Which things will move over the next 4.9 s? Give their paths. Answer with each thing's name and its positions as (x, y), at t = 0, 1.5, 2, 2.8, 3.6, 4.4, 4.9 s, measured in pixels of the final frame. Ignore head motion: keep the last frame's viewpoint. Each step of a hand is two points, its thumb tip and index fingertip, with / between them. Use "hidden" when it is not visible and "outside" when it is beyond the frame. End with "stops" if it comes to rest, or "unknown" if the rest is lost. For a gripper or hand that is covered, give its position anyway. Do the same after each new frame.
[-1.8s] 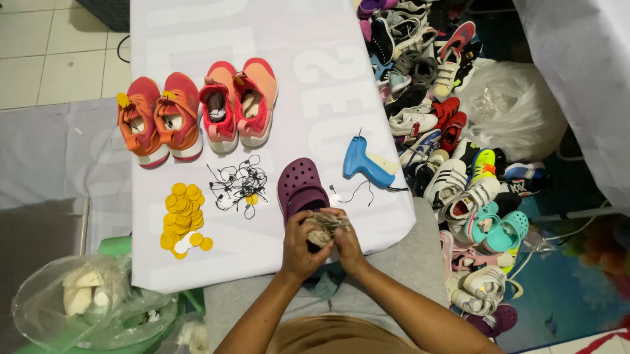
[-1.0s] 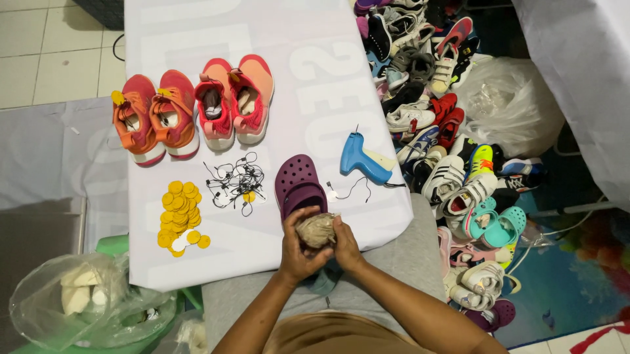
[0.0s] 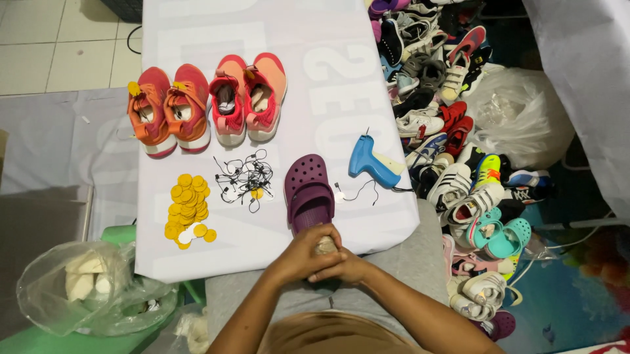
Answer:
crumpled paper wad: (326, 246) (320, 248) (319, 222) (318, 223) (312, 221) stops
left hand: (342, 258)/(335, 250) (326, 221)/(335, 217) (317, 228)/(320, 213) (317, 236)/(317, 213) (309, 239)/(301, 201) stops
right hand: (317, 280)/(313, 263) (303, 270)/(301, 238) (325, 225)/(321, 211) (318, 232)/(322, 206) (316, 238)/(311, 219) (313, 241)/(306, 225) (311, 232)/(305, 219)

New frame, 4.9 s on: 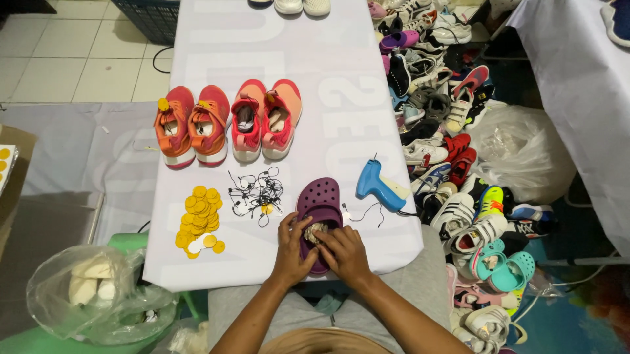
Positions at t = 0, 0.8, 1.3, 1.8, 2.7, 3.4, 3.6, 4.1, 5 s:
left hand: (317, 251)/(312, 216) (321, 244)/(314, 218) (318, 242)/(314, 218) (315, 243)/(313, 218) (317, 242)/(315, 215) (323, 240)/(315, 215) (320, 233)/(314, 214) stops

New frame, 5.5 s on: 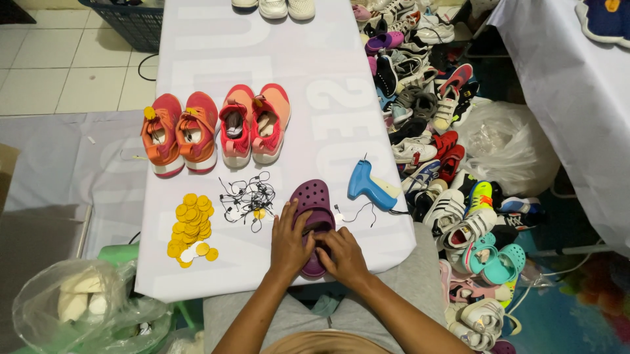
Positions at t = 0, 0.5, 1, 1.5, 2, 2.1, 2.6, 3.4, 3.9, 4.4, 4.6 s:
purple clog: (314, 224) (315, 224) (316, 224) (315, 223) (315, 223) (316, 223) (315, 224) (308, 215) (297, 220) (310, 219) (313, 221)
left hand: (312, 234)/(311, 212) (312, 228)/(311, 214) (313, 230)/(312, 210) (308, 223)/(321, 209) (309, 224)/(319, 209) (310, 225)/(319, 209) (307, 223)/(318, 209) (283, 214)/(271, 207) (286, 214)/(281, 192) (296, 244)/(300, 224) (315, 250)/(309, 215)
right hand: (318, 248)/(314, 239) (318, 248)/(315, 236) (319, 248)/(316, 240) (319, 247)/(315, 239) (319, 248)/(314, 238) (319, 248)/(314, 238) (320, 247)/(315, 239) (331, 230)/(321, 220) (318, 234)/(317, 224) (332, 232)/(324, 223) (333, 228)/(327, 232)

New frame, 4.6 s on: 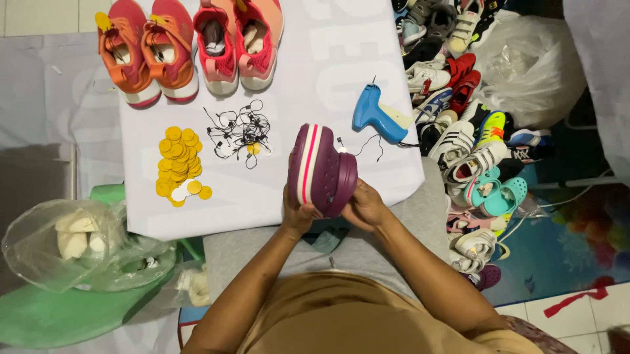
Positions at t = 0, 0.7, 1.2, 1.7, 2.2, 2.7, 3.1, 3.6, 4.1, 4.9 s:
purple clog: (321, 171) (325, 180) (321, 178) (308, 180) (305, 177) (302, 175) (302, 175) (305, 177) (316, 182) (316, 184)
left hand: (323, 203)/(315, 164) (317, 208)/(316, 163) (307, 201)/(307, 172) (296, 197)/(306, 179) (296, 198)/(307, 183) (290, 198)/(301, 184) (289, 198)/(299, 183) (287, 197)/(295, 180) (297, 193)/(308, 179) (293, 194)/(311, 195)
right hand: (343, 179)/(336, 183) (335, 192)/(337, 204) (334, 197)/(340, 208) (321, 201)/(323, 203) (322, 200)/(324, 202) (327, 192)/(329, 197) (330, 190)/(328, 194) (330, 189)/(328, 201) (334, 190)/(328, 192) (330, 210)/(323, 209)

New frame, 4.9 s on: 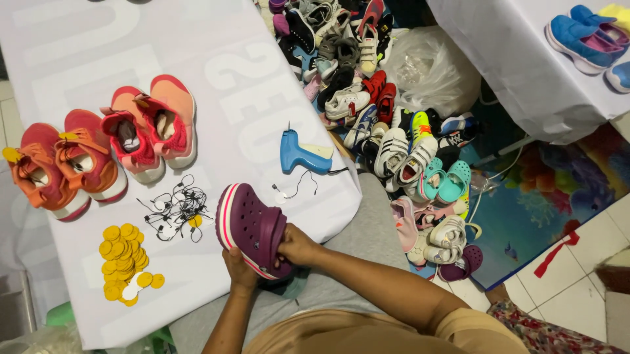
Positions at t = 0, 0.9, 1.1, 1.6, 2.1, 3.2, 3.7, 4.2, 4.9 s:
purple clog: (253, 231) (257, 228) (258, 228) (245, 226) (250, 228) (242, 226) (242, 225) (264, 220) (254, 213)
left hand: (232, 249)/(254, 242) (237, 246)/(254, 229) (239, 244)/(257, 228) (226, 239)/(242, 218) (231, 243)/(251, 232) (228, 231)/(213, 214) (242, 230)/(226, 213) (256, 227)/(254, 211) (247, 219)/(240, 202)
right hand: (275, 251)/(267, 253) (268, 249)/(268, 251) (265, 249)/(267, 251) (265, 242)/(267, 239) (269, 240)/(265, 241) (269, 226)/(272, 210) (266, 235)/(267, 212) (275, 220)/(280, 206) (271, 211)/(262, 196)

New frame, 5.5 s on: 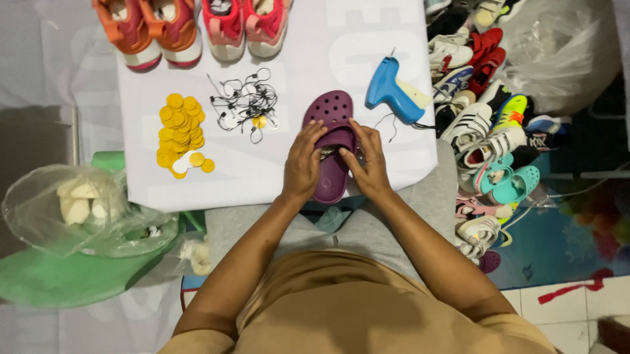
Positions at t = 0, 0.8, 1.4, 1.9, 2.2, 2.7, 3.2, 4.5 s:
purple clog: (330, 146) (329, 144) (316, 136) (319, 135) (327, 134) (324, 130) (327, 134) (328, 129)
white tag with black string: (382, 126) (382, 126) (382, 126) (382, 126) (362, 126) (379, 126) (373, 123) (349, 112)
left hand: (318, 146)/(327, 127) (320, 146)/(326, 131) (299, 140)/(301, 132) (299, 142)/(309, 130) (308, 150)/(325, 144) (335, 165)/(328, 146) (345, 183)/(333, 152) (349, 141)/(346, 109)
right hand: (340, 151)/(350, 119) (342, 147)/(349, 122) (344, 166)/(348, 145) (355, 138)/(358, 138) (371, 128)/(370, 127) (389, 124)/(393, 117) (376, 130)/(374, 121) (356, 113)/(345, 116)

